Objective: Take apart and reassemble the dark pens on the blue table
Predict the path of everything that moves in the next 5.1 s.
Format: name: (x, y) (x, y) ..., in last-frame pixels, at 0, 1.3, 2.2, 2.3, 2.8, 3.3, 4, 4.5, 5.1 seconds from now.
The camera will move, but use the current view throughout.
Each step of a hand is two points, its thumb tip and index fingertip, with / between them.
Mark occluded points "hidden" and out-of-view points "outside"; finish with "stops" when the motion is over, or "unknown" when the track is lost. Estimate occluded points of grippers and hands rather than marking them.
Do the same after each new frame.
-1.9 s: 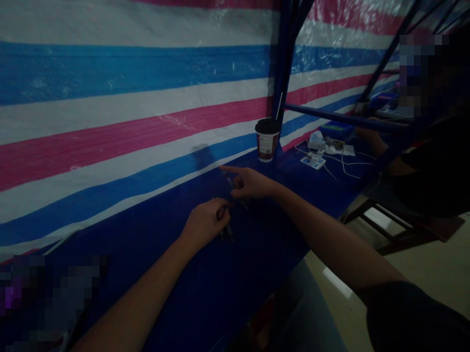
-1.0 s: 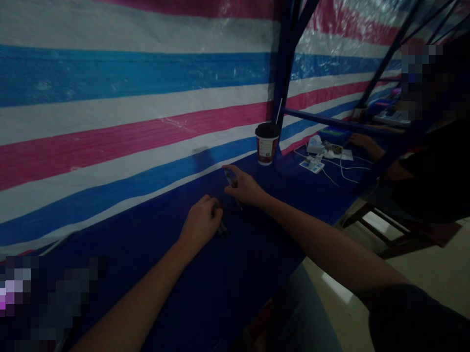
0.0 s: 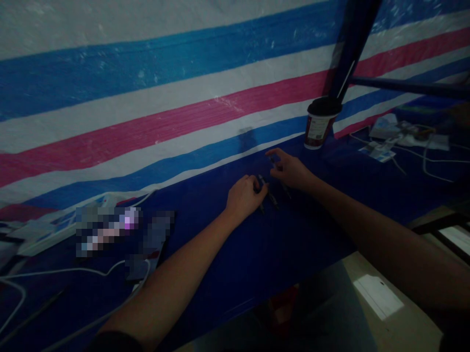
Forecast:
dark pen: (268, 192) (257, 177) (266, 174) (266, 174) (265, 171) (265, 169) (272, 158) (274, 154) (269, 165)
dark pen: (281, 180) (297, 176) stops
left hand: (268, 183)/(260, 191) (253, 170)/(248, 167) (267, 173)/(262, 181) (265, 172)/(259, 186) (260, 166)/(258, 182) (257, 164)/(257, 181) (260, 168)/(259, 176) (261, 169)/(259, 172) (263, 170)/(260, 172)
right hand: (274, 172)/(266, 157) (275, 174)/(267, 161) (277, 159)/(271, 154) (277, 161)/(270, 153) (272, 163)/(273, 153) (276, 163)/(277, 150) (285, 143)/(288, 137) (291, 136)/(291, 134) (278, 156)/(276, 146)

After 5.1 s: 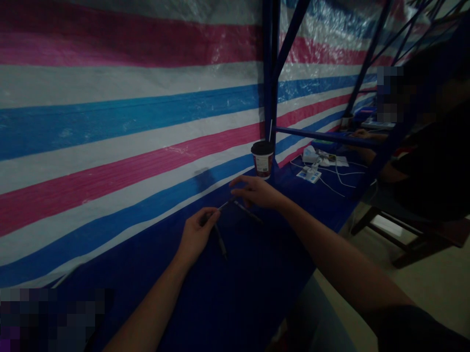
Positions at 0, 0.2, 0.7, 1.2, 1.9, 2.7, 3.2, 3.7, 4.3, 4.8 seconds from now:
dark pen: (226, 204) (227, 205) (227, 208) (230, 213) (237, 214) (240, 216) (240, 215) (243, 215) stops
left hand: (221, 211)/(220, 212) (222, 212)/(221, 212) (224, 213)/(222, 213) (224, 217)/(224, 213) (212, 209)/(210, 207) (217, 220)/(212, 230) (212, 212)/(212, 223) (214, 212)/(212, 222) stops
right hand: (232, 195)/(230, 186) (233, 200)/(230, 184) (235, 205)/(231, 196) (238, 209)/(236, 214) (231, 216)/(220, 193) (233, 213)/(223, 194) (231, 210)/(224, 192) (231, 211)/(225, 194) (233, 209)/(224, 195) (230, 208)/(223, 192)

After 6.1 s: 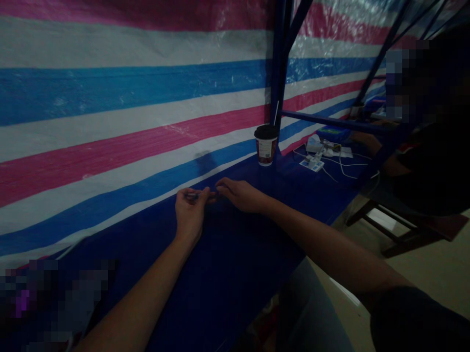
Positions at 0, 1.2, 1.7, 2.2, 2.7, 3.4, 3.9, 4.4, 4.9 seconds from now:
dark pen: (205, 195) (228, 200) (225, 195) (224, 192) (223, 192) (222, 191) (226, 186) (227, 180) (223, 190)
left hand: (210, 187)/(194, 188) (228, 203)/(223, 210) (219, 195)/(222, 206) (217, 195)/(220, 204) (215, 193)/(217, 206) (214, 193)/(216, 206) (220, 196)/(221, 200) (219, 197)/(221, 197) (219, 198)/(222, 196)
right hand: (218, 188)/(215, 188) (233, 185)/(226, 182) (228, 188)/(230, 176) (230, 181)/(240, 192) (231, 185)/(231, 179) (230, 183)/(230, 173) (232, 176)/(235, 167) (236, 163)/(237, 160) (231, 184)/(234, 182)

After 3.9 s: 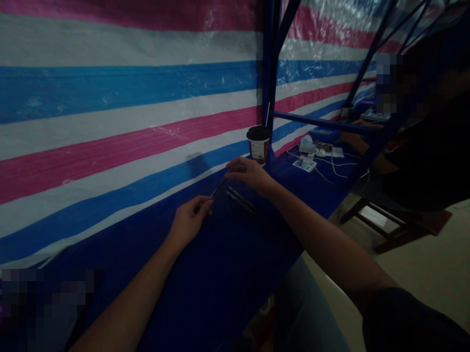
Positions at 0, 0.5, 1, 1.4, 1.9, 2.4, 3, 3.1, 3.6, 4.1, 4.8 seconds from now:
dark pen: (218, 188) (219, 182) (215, 192) (218, 195) (219, 195) (214, 197) (215, 203) (216, 200) (231, 200) (229, 197) (223, 194)
left hand: (212, 199)/(214, 203) (212, 199)/(214, 200) (212, 200)/(214, 198) (212, 200)/(214, 199) (212, 200)/(214, 198) (213, 200)/(204, 193) (216, 196)/(217, 208) (212, 192)/(218, 207) (211, 191)/(217, 203) stops
right hand: (225, 177)/(227, 168) (228, 165)/(229, 161) (223, 186)/(226, 184) (224, 187)/(231, 190) (226, 192)/(232, 197) (228, 194)/(235, 204) (218, 213)/(203, 195) (220, 205)/(210, 191) (221, 194)/(214, 179) (222, 197)/(213, 184) (219, 195)/(212, 186)

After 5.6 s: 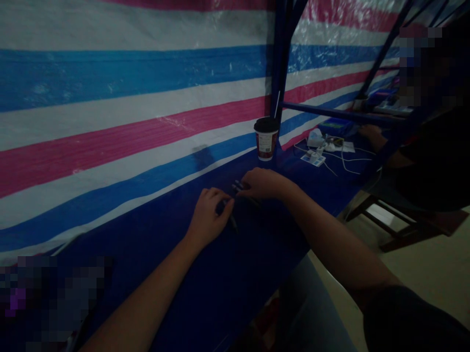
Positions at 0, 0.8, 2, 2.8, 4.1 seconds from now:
dark pen: (231, 218) (217, 220) stops
dark pen: (248, 192) (220, 187) (225, 192) (221, 188) (224, 184)
left hand: (230, 198)/(230, 202) (216, 190)/(214, 185) (219, 196)/(218, 202) (214, 191)/(215, 202) (220, 195)/(221, 198)
right hand: (237, 195)/(247, 193) (228, 189)/(231, 193) (228, 179)/(226, 175) (234, 182)/(232, 168) (233, 169)/(233, 165)

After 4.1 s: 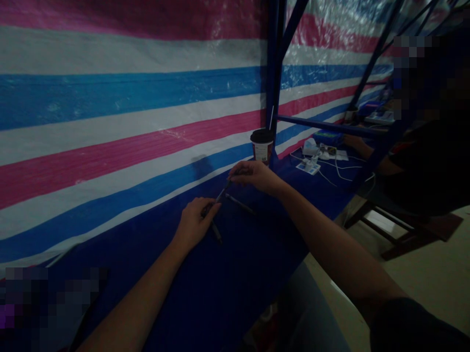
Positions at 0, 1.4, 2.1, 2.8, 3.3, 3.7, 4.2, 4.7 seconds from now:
dark pen: (222, 194) (223, 196) (223, 196) (216, 218) (220, 221) (222, 221) (224, 220) (219, 218)
left hand: (219, 204)/(219, 207) (216, 203)/(219, 204) (215, 203)/(217, 203) (209, 191)/(204, 187) (211, 193)/(205, 190) (214, 194)/(208, 192) (211, 194)/(206, 192) (211, 195)/(204, 189)
right hand: (230, 179)/(231, 175) (235, 193)/(235, 193) (232, 190)/(244, 198) (212, 216)/(225, 218) (215, 217)/(222, 219) (218, 218)/(225, 220) (218, 214)/(225, 217) (221, 202)/(229, 203)

